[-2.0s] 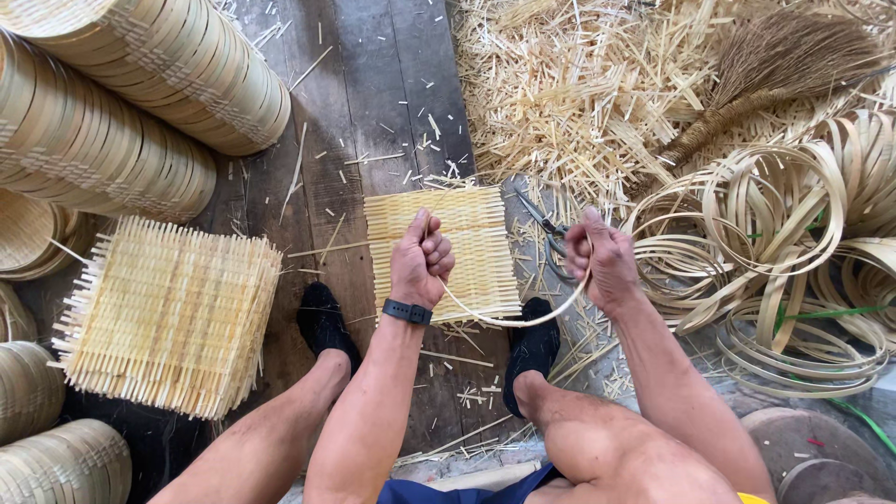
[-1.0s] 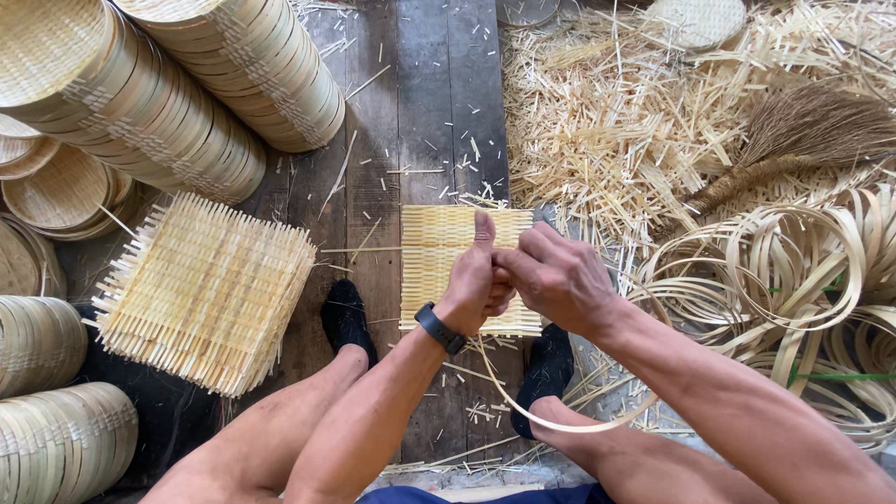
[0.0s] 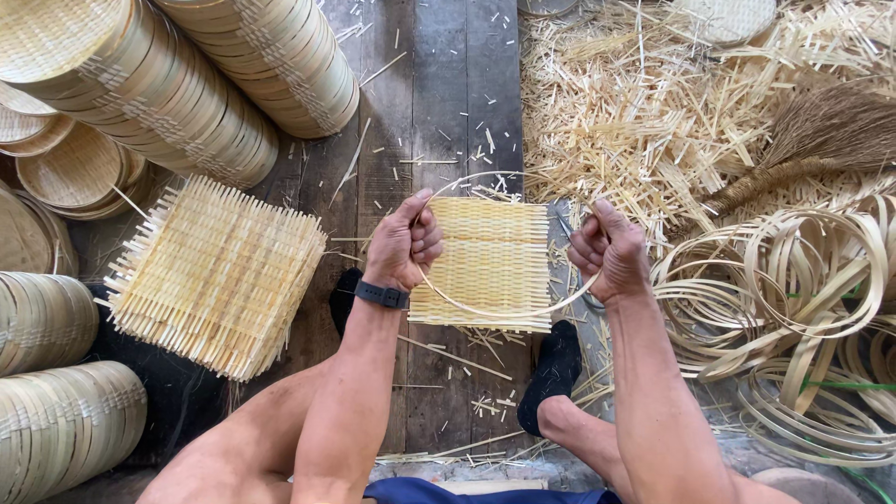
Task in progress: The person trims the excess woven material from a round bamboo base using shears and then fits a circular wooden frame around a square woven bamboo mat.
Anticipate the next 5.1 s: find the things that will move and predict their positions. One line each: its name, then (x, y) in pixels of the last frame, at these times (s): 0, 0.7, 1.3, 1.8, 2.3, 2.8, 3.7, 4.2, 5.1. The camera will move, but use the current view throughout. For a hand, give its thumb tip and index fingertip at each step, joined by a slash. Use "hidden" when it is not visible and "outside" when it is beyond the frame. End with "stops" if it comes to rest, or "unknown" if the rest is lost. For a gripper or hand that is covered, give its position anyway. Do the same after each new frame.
thin bamboo hoop: (507, 244) (502, 236) (483, 242) (477, 264) (475, 264) (475, 265) (477, 266) (478, 267) (481, 248)
woven bamboo mat: (482, 263) (482, 263) (482, 263) (482, 263) (482, 263) (482, 263) (482, 263) (482, 263) (479, 243)
left hand: (422, 192)/(420, 219) (419, 198)/(427, 224) (401, 211)/(415, 231) (424, 256)/(420, 250) (425, 260)/(418, 255) (423, 261)/(414, 255) (425, 261)/(418, 257) (427, 261)/(421, 258) (478, 205)/(476, 202)
right hand: (601, 201)/(595, 230) (592, 209)/(571, 238) (562, 227)/(550, 237) (528, 258)/(534, 251) (527, 260)/(534, 254) (527, 260)/(532, 256) (529, 260)/(534, 255) (522, 256)/(532, 245) (483, 220)/(487, 205)

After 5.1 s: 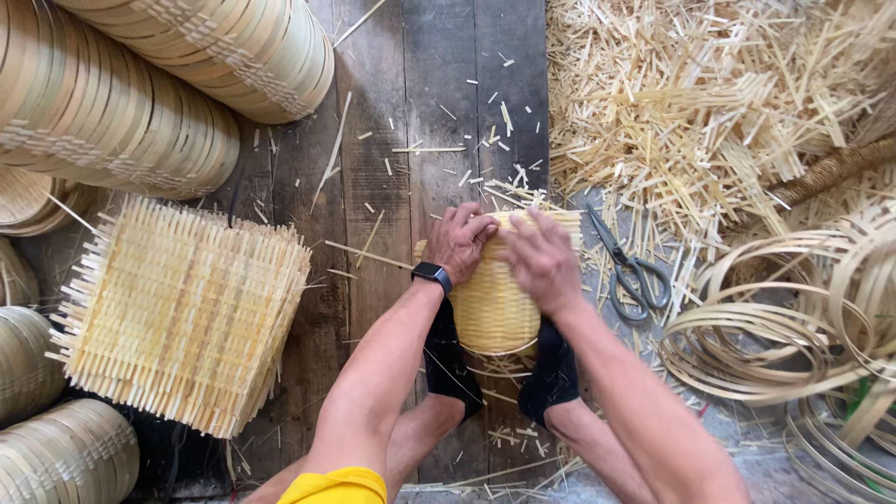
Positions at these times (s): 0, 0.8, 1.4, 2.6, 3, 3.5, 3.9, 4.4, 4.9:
thin bamboo hoop: (497, 287) (496, 288) (495, 289) (494, 287) (495, 288) (496, 309) (474, 327) (492, 294) (500, 297)
woven bamboo mat: (494, 287) (495, 287) (494, 289) (494, 287) (495, 288) (501, 318) (476, 325) (494, 294) (502, 297)
round wooden mold with a foot: hidden hidden hidden hidden hidden (500, 290) (474, 326) (495, 293) (500, 294)
metal shears: (627, 269) (627, 269) (627, 269) (627, 269) (627, 269) (627, 269) (620, 268) (603, 281) (595, 301)
left hand: (494, 228)/(492, 220) (492, 216)/(486, 226) (486, 216)/(472, 204) (490, 210)/(478, 233) (499, 225)/(485, 236) (500, 339)/(501, 324) (438, 367)/(446, 352) (521, 323)/(513, 273) (524, 336)/(527, 272)
right hand: (500, 255)/(507, 235) (519, 224)/(523, 242) (495, 212)/(492, 226) (523, 218)/(521, 241) (528, 215)/(522, 235) (742, 279)/(749, 284) (620, 308)/(644, 292) (603, 315)/(609, 305) (592, 324)/(617, 302)

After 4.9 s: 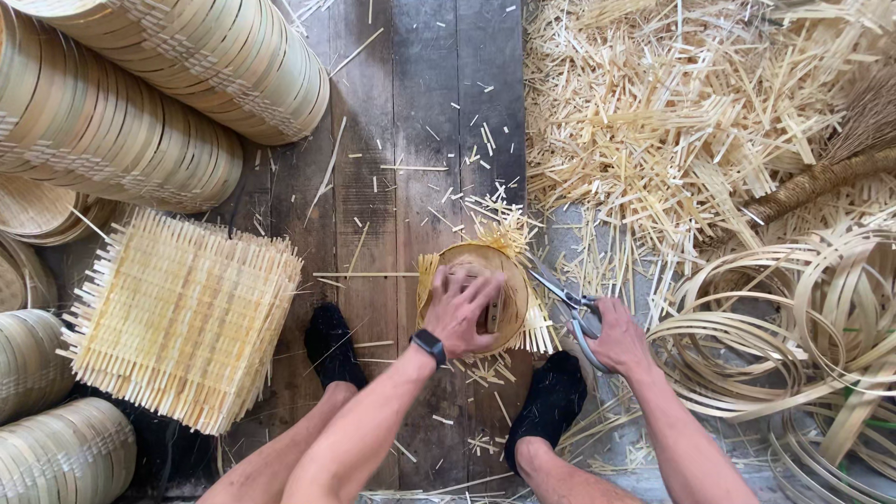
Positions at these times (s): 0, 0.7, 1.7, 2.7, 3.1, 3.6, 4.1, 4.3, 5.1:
thin bamboo hoop: (473, 298) (491, 303) (492, 304) (489, 308) (486, 303) (484, 304) stops
round wooden mold with a foot: (473, 295) (491, 300) (493, 298) (491, 303) (487, 301) (485, 301) stops
metal shears: (573, 305) (559, 289) (552, 277) (548, 280) (553, 282) (554, 281) (559, 287) (550, 287) (559, 287)
left hand: (498, 336)/(497, 274) (512, 332)/(508, 285) (522, 315)/(482, 263) (490, 342)/(514, 286) (522, 315)/(487, 268) (509, 332)/(507, 278) (499, 341)/(514, 293) (493, 339)/(513, 298) (505, 322)/(481, 266)
right hand: (568, 327)/(594, 306) (567, 300)/(592, 293) (567, 295)/(588, 283) (565, 289)/(580, 282) (555, 299)/(587, 279) (562, 297)/(590, 287) (561, 294)/(586, 283) (568, 288)/(578, 285) (571, 291)/(586, 288)

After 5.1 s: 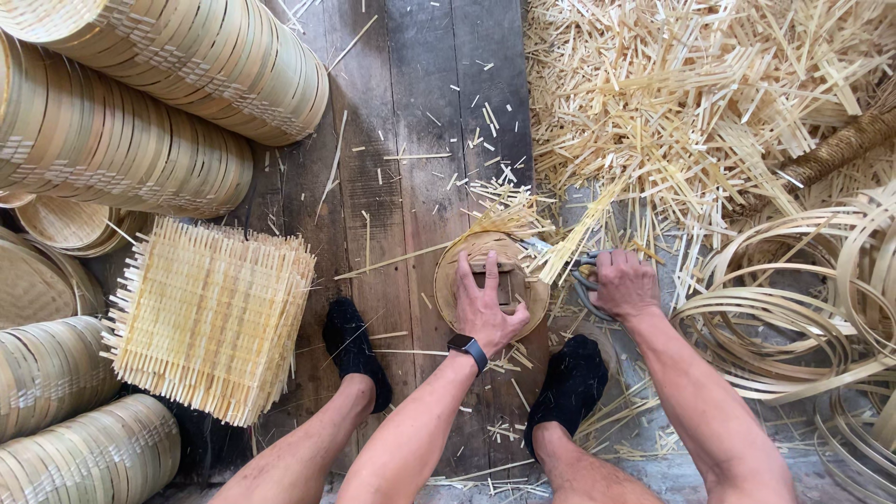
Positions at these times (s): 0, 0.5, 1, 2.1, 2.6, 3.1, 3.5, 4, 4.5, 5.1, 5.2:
round wooden mold with a foot: (493, 284) (498, 284) (493, 291) (493, 301) (492, 306) (492, 306) (488, 306) (483, 286) (488, 295) (489, 293) (496, 287)
metal shears: (580, 266) (577, 263) (572, 265) (622, 259) stops
left hand: (520, 305)/(492, 249) (513, 321)/(514, 260) (530, 295)/(476, 252) (501, 248)/(493, 238) (514, 248)/(505, 245) (442, 268)/(438, 271) (440, 288)/(435, 286) (439, 304)/(447, 307) (454, 326)/(463, 322) (457, 325)/(462, 317) (450, 312)/(450, 299)
right hand: (593, 269)/(610, 265) (594, 265)/(610, 260) (591, 277)/(609, 266) (560, 287)/(567, 292) (545, 286)/(549, 287) (543, 310)/(554, 302) (540, 307)/(547, 302) (539, 319)/(533, 313) (541, 315)/(543, 320) (538, 317)/(538, 322) (541, 306)/(549, 302)

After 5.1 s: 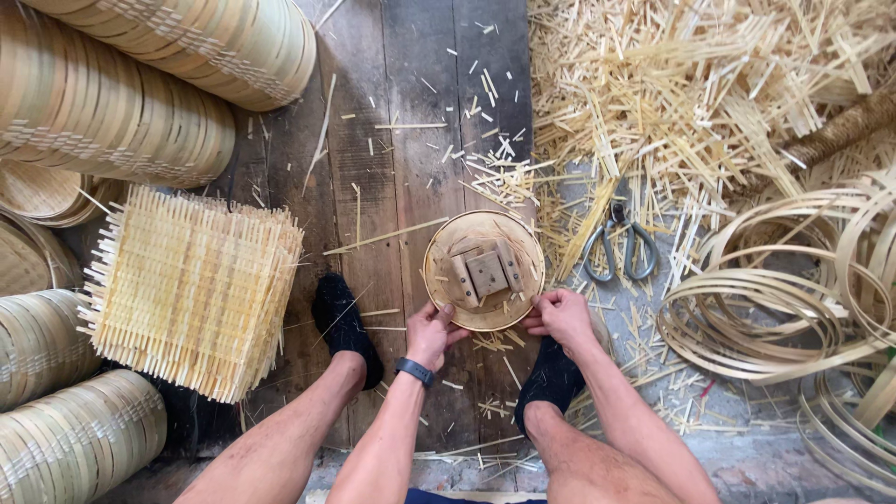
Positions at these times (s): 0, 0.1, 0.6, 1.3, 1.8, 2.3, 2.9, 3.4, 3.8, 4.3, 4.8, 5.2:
thin bamboo hoop: (483, 270) (485, 261) (469, 255) (445, 245) (388, 249) (427, 260) (460, 266) (443, 205) (381, 55) (383, 27) stops
woven bamboo mat: (483, 270) (485, 261) (469, 255) (445, 245) (388, 249) (427, 260) (463, 265) (443, 205) (381, 55) (383, 27) stops
round wooden mold with a foot: (484, 272) (492, 265) (517, 253) (554, 268) (485, 288) (512, 280) (468, 268) stops
woven bamboo mat: (189, 293) (189, 293) (189, 293) (189, 293) (189, 293) (189, 293) (189, 293) (189, 293) (189, 293) (189, 293) (185, 289) (144, 286)
left hand: (451, 305)/(456, 297) (444, 291)/(445, 278) (493, 251)/(492, 225) (387, 210)/(397, 206) (308, 205)/(332, 211) (354, 205)/(374, 212) (439, 212)/(428, 201) (444, 273)/(456, 258) (379, 116)/(392, 107) (369, 139)/(351, 107) (266, 309)/(223, 286) (180, 292)/(170, 271)
right hand: (534, 297)/(533, 302) (536, 286)/(545, 282) (502, 286)/(549, 248) (577, 295)/(553, 262) (546, 283)/(530, 272) (533, 290)/(525, 272) (535, 321)/(534, 313) (535, 320)/(534, 315) (549, 352)/(547, 343) (548, 350)/(547, 339) (540, 345)/(540, 341) (543, 340)/(543, 335)

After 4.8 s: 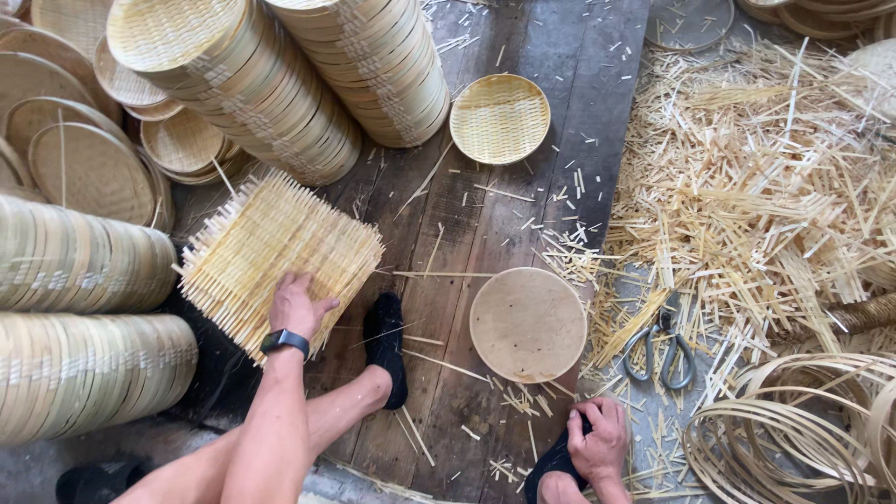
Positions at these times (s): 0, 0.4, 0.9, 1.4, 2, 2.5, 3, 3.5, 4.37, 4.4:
woven bamboo mat: (279, 263) (272, 249) (534, 329) (533, 328) (539, 326) (543, 320) (558, 321) (564, 316) (555, 379) (555, 379)
thin bamboo hoop: hidden hidden hidden hidden hidden hidden outside outside (631, 365) (621, 377)
left hand: (337, 304)/(309, 272) (300, 263)/(300, 243) (502, 403)/(525, 386) (477, 314)/(470, 303) (513, 380)/(547, 329) (522, 384)/(553, 332) (535, 388)/(568, 333) (537, 386)/(570, 328) (631, 488)/(650, 464) (630, 494)/(653, 466)
right hand: (574, 415)/(575, 411) (576, 412)/(577, 407) (588, 349)/(593, 339) (580, 349)/(589, 343) (584, 349)/(593, 344) (615, 350)/(623, 346) outside outside (728, 370)/(737, 346) (722, 369)/(730, 348)

